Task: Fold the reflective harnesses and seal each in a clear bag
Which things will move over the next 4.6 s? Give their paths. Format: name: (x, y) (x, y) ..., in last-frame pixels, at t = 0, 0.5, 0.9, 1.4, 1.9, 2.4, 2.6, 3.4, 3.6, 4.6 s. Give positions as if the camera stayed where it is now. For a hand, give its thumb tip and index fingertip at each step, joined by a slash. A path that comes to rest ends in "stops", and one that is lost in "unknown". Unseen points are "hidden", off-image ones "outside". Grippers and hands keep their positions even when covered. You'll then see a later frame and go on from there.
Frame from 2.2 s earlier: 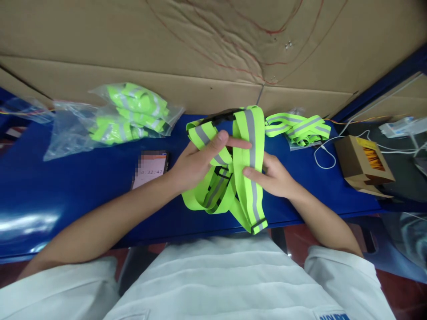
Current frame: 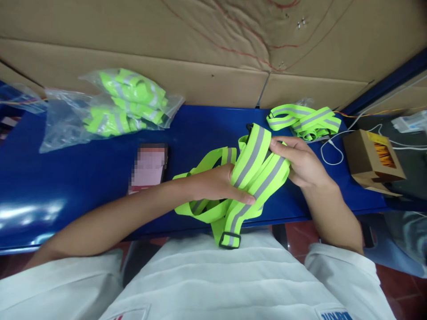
neon yellow reflective harness: (246, 178) (248, 174) (244, 175) (243, 176) (242, 186) (234, 181) (231, 180) (251, 174) (249, 173) (235, 171)
left hand: (257, 204)/(261, 187) (259, 189)/(254, 179) (265, 189)/(259, 181) (266, 188)/(261, 180) (256, 218)/(256, 206) (251, 199)/(251, 186) (252, 195)/(245, 188) (257, 212)/(254, 215) (249, 205)/(239, 207) (250, 188)/(243, 192)
right hand: (266, 142)/(263, 153) (273, 147)/(264, 137) (266, 152)/(257, 153) (264, 157)/(254, 151) (259, 168)/(249, 169) (246, 168)/(234, 159) (232, 183)/(233, 163) (270, 152)/(258, 164) (265, 149)/(249, 155) (236, 172)/(234, 150)

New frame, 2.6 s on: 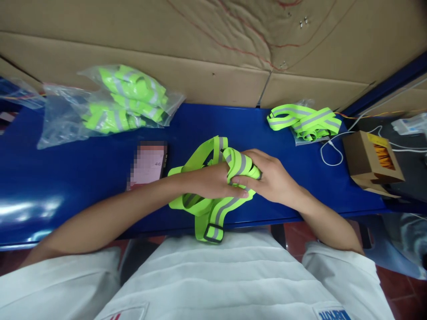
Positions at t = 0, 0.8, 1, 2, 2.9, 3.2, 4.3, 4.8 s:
neon yellow reflective harness: (230, 180) (250, 173) (248, 173) (234, 170) (258, 170) (259, 167) (301, 142) (329, 146)
left hand: (251, 194)/(244, 187) (256, 211)/(253, 214) (248, 204)/(238, 207) (249, 187)/(242, 191) (249, 203)/(244, 199) (247, 182)/(248, 177) (247, 164)/(243, 122) (245, 192)/(249, 169)
right hand: (231, 182)/(233, 162) (270, 151)/(258, 163) (264, 148)/(248, 154) (235, 171)/(234, 149) (285, 142)/(271, 146) (290, 134)/(275, 136) (349, 116)/(309, 117) unknown

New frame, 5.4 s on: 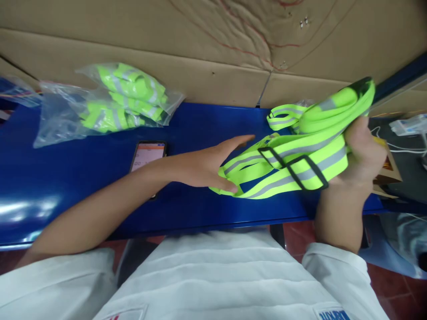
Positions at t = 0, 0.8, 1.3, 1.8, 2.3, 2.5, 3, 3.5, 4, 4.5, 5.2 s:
neon yellow reflective harness: (304, 149) (251, 177) (247, 173) (245, 176) (237, 174) (233, 171) (232, 171) (236, 168) (239, 172) stops
left hand: (243, 192)/(255, 137) (262, 203)/(256, 190) (244, 196)/(242, 188) (247, 206)/(250, 194) (248, 193)/(251, 180) (246, 186)/(248, 180) (242, 187)/(239, 185) (248, 187)/(247, 175) (243, 194)/(250, 184) (247, 188)/(251, 180) (249, 188)/(246, 177)
right hand: (355, 121)/(323, 113) (256, 167)/(257, 166) (258, 160)/(252, 160) (260, 154)/(241, 157) (248, 158)/(243, 145) (231, 187)/(234, 143) (226, 184)/(229, 139) (237, 170)/(237, 142) (252, 158)/(241, 155) (252, 146)/(243, 142) (234, 168)/(237, 148)

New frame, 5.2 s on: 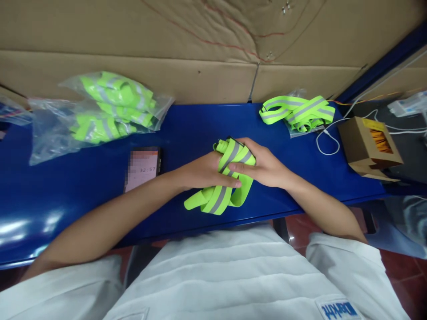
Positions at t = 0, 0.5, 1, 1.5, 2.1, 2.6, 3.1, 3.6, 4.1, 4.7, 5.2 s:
neon yellow reflective harness: (230, 171) (251, 148) (250, 133) (254, 147) (230, 154) (229, 143) (224, 143) (226, 144) (230, 147) (231, 159) (237, 160)
left hand: (244, 186)/(241, 175) (246, 171)/(249, 157) (221, 173)/(216, 142) (215, 178)/(228, 162) (187, 172)/(207, 158) (197, 147)/(184, 150) (186, 136)/(168, 138) (209, 161)/(204, 146) (205, 158)/(202, 151) (213, 182)/(210, 132) (213, 196)/(210, 191)
right hand: (228, 167)/(229, 146) (253, 139)/(256, 118) (265, 124)/(259, 110) (259, 129)/(256, 116) (251, 130)/(239, 135) (250, 131)/(239, 131) (239, 141)/(238, 130) (240, 141)/(243, 128) (239, 144)/(244, 128) (241, 158)/(241, 139) (241, 155)/(245, 126)

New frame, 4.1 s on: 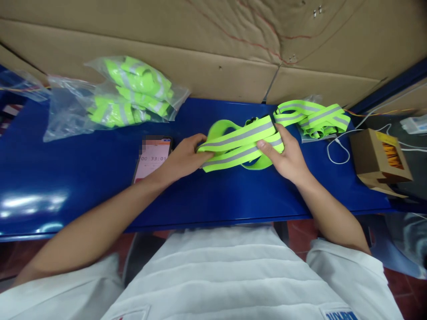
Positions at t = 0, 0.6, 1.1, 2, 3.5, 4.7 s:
neon yellow reflective harness: (244, 145) (247, 156) (252, 158) (240, 173) (245, 165) (238, 173)
left hand: (217, 153)/(214, 146) (226, 177)/(227, 127) (224, 191)/(219, 186) (247, 194)/(245, 182) (238, 191)/(231, 198) (244, 196)/(242, 201)
right hand: (257, 143)/(260, 128) (259, 156)/(258, 137) (258, 153)/(264, 125) (241, 179)/(240, 139) (264, 149)/(241, 158) (230, 189)/(226, 154)

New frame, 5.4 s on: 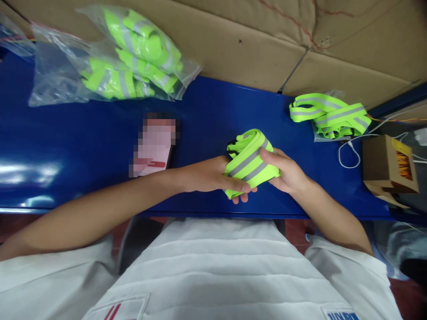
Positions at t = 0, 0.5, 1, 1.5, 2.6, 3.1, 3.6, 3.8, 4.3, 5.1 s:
neon yellow reflective harness: (251, 162) (257, 159) (256, 164) (242, 165) (285, 140) (271, 150) (290, 144) (289, 144) (283, 146) (283, 163)
clear zip bag: (57, 67) (57, 67) (57, 67) (57, 67) hidden (56, 74) (177, 111) (231, 167) (232, 158) (240, 159)
left hand: (256, 193)/(254, 192) (253, 189)/(250, 196) (249, 194)/(247, 203) (248, 189)/(249, 196) (87, 40)/(101, 41) (79, 82)/(52, 77) (142, 142)/(136, 132) (230, 174)/(234, 175) (244, 182)/(255, 144) (250, 181)/(254, 132)
right hand: (260, 149)/(240, 154) (269, 141)/(247, 151) (269, 144)/(242, 146) (249, 169)/(239, 145) (277, 151)/(283, 126) (266, 160)/(270, 135) (310, 124)/(275, 127) (306, 129)/(279, 129) (293, 138)/(273, 139) (282, 173)/(281, 152)

